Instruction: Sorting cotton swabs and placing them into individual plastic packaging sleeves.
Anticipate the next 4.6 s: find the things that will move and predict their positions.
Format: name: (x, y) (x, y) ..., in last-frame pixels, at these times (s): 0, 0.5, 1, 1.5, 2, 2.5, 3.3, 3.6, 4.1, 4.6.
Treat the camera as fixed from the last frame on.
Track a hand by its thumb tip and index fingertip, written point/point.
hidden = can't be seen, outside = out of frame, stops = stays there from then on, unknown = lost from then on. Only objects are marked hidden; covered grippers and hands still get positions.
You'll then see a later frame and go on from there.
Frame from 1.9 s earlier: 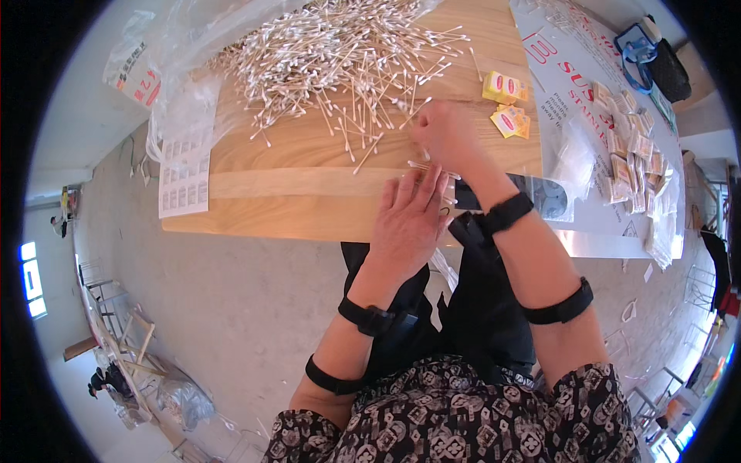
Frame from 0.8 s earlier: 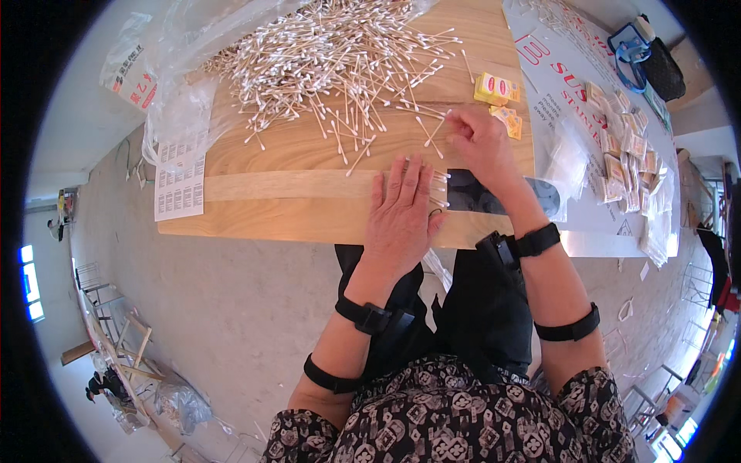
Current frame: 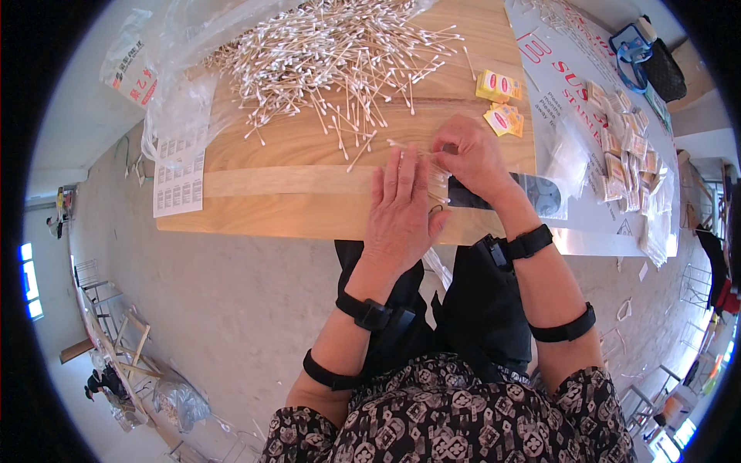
bunch of cotton swabs: (438, 185) (436, 176) (414, 181) (429, 181) (427, 179) (421, 178) (422, 183) stops
left hand: (445, 212)/(425, 161) (446, 197)/(425, 145) (356, 172)/(349, 152) (430, 213)/(417, 165) (421, 199)/(416, 156) (427, 212)/(406, 156) (431, 211)/(404, 157) unknown
right hand: (439, 153)/(444, 151) (450, 146)/(449, 141) (445, 163)/(442, 150) (464, 181)/(462, 169) (462, 181)/(462, 168) (448, 201)/(445, 187) (449, 194)/(448, 180) (447, 189)/(444, 179) (446, 183)/(445, 172) (439, 182)/(436, 168)

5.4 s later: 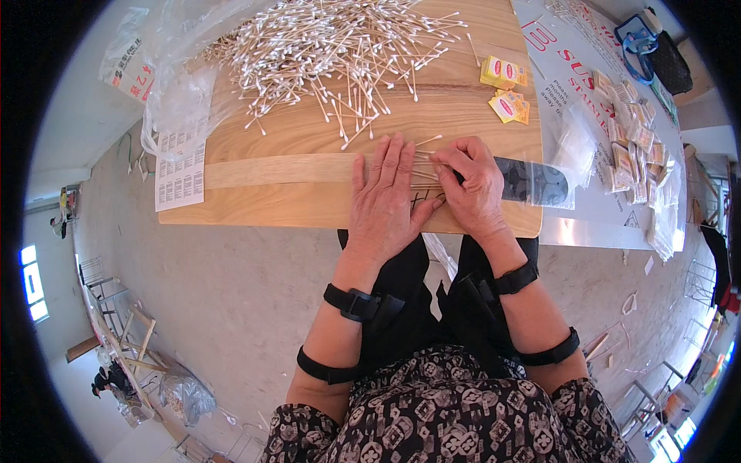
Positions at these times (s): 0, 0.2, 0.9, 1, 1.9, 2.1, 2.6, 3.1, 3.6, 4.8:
bunch of cotton swabs: (424, 171) (423, 171) (408, 169) (408, 167) (417, 171) (438, 171) (435, 165) (456, 172) (479, 178) (469, 174)
right hand: (444, 168)/(439, 158) (443, 168)/(441, 150) (432, 176)/(431, 150) (433, 177)/(433, 151) (436, 172)/(438, 156) (452, 164)/(453, 151) (482, 152)/(477, 138) (496, 134)/(476, 119) (496, 193)/(496, 158) (468, 215)/(491, 162)

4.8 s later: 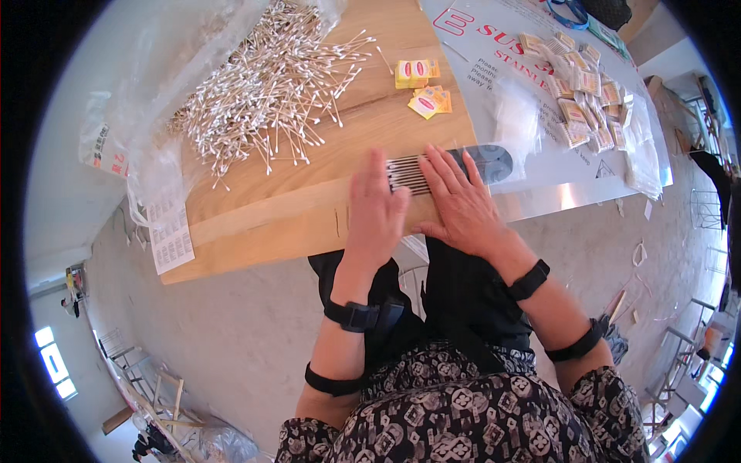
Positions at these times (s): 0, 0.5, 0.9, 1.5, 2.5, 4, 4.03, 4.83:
bunch of cotton swabs: (408, 175) (417, 172) (418, 172) (424, 171) (461, 157) (461, 167) stops
clear plastic sleeve: (491, 162) (491, 162) (491, 162) (480, 156) (474, 154) (469, 166) stops
yellow paper label: (425, 104) (425, 104) (425, 104) (425, 104) (425, 104) (414, 103) (414, 103) (385, 110)
left hand: (412, 192)/(387, 155) (369, 151)/(372, 129) (425, 209)/(407, 162) (431, 210)/(409, 160) (477, 203)/(456, 154) (405, 113)/(394, 110) (404, 112)/(393, 111) (365, 106)/(365, 111)
right hand: (419, 213)/(425, 157) (448, 143)/(445, 120) (439, 192)/(428, 165) (465, 172)/(475, 171) (470, 166)/(476, 169) (487, 156)/(478, 159) stops

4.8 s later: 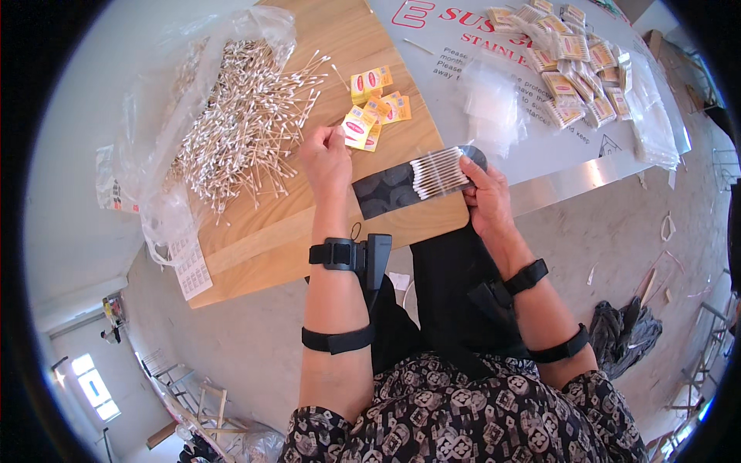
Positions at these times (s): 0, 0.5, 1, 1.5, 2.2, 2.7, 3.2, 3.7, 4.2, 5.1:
yellow paper label: (355, 128) (360, 126) (367, 147) (428, 180) (440, 171) stops
left hand: (337, 128)/(339, 132) (354, 122)/(347, 134) (372, 144)/(373, 152) (420, 174)/(411, 186) (430, 170)/(416, 183) (438, 201)/(395, 161) unknown
right hand: (464, 158)/(457, 161) (464, 158)/(459, 163) (465, 158)/(458, 161) (464, 155)/(459, 158) (465, 155)/(459, 161) (466, 145)/(458, 152) (462, 158)/(457, 160) (476, 151)/(463, 163) (471, 137)/(474, 153) (489, 156)/(491, 150)

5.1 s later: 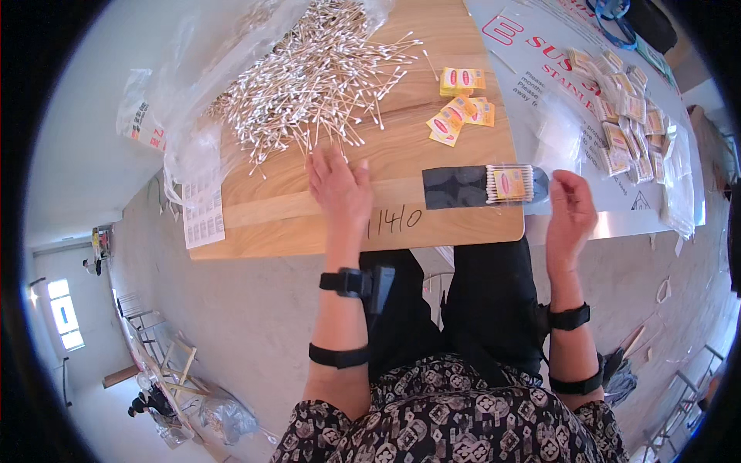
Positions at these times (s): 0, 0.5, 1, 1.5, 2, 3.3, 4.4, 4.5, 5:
bunch of cotton swabs: hidden (362, 160) (381, 178) (395, 190) (394, 182) (397, 197) stops
left hand: (368, 166)/(337, 144) (352, 189)/(338, 159) (374, 194)/(367, 161) (400, 214)/(377, 170) (379, 194)/(370, 153) (413, 236)/(383, 183) stops
right hand: (552, 182)/(554, 177) (389, 164)/(397, 146) (391, 175)/(396, 170) (407, 162)/(413, 160) (415, 174)/(417, 172) (413, 200)/(415, 197) (390, 135)/(386, 126) (388, 127)/(387, 121) (397, 143)/(403, 140)

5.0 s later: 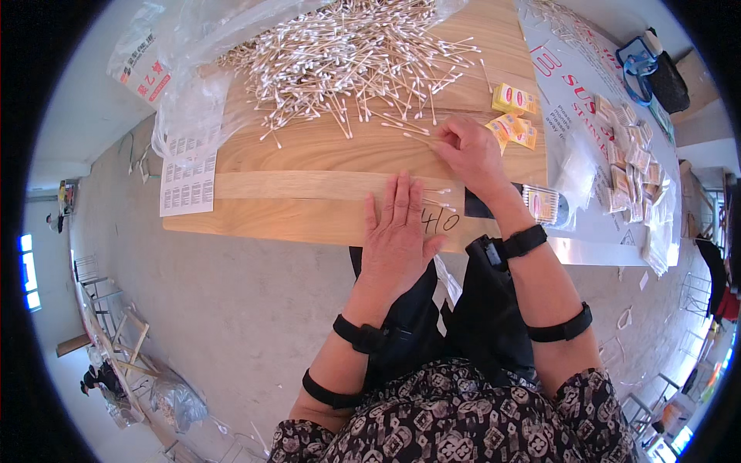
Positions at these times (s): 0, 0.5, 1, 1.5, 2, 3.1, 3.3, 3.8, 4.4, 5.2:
bunch of cotton swabs: (434, 197) (435, 196) (435, 197) (433, 201) (433, 199) (435, 184) (433, 184) (444, 195) (448, 177) (471, 186)
left hand: (441, 237)/(415, 181) (442, 236)/(414, 181) (442, 237)/(414, 180) (435, 236)/(417, 181) (432, 229)/(410, 178) (414, 173)/(417, 161) (414, 180)/(418, 163) (432, 190)/(431, 152) (460, 194)/(440, 143) (479, 199)/(455, 151)
right hand: (440, 142)/(445, 141) (440, 147)/(444, 148) (441, 162)/(444, 159) (376, 131)/(374, 126) (408, 145)/(417, 138) (430, 111)/(442, 111) (438, 116)/(443, 115) (444, 157)/(447, 148) (486, 181)/(482, 174) (527, 170)/(502, 151)

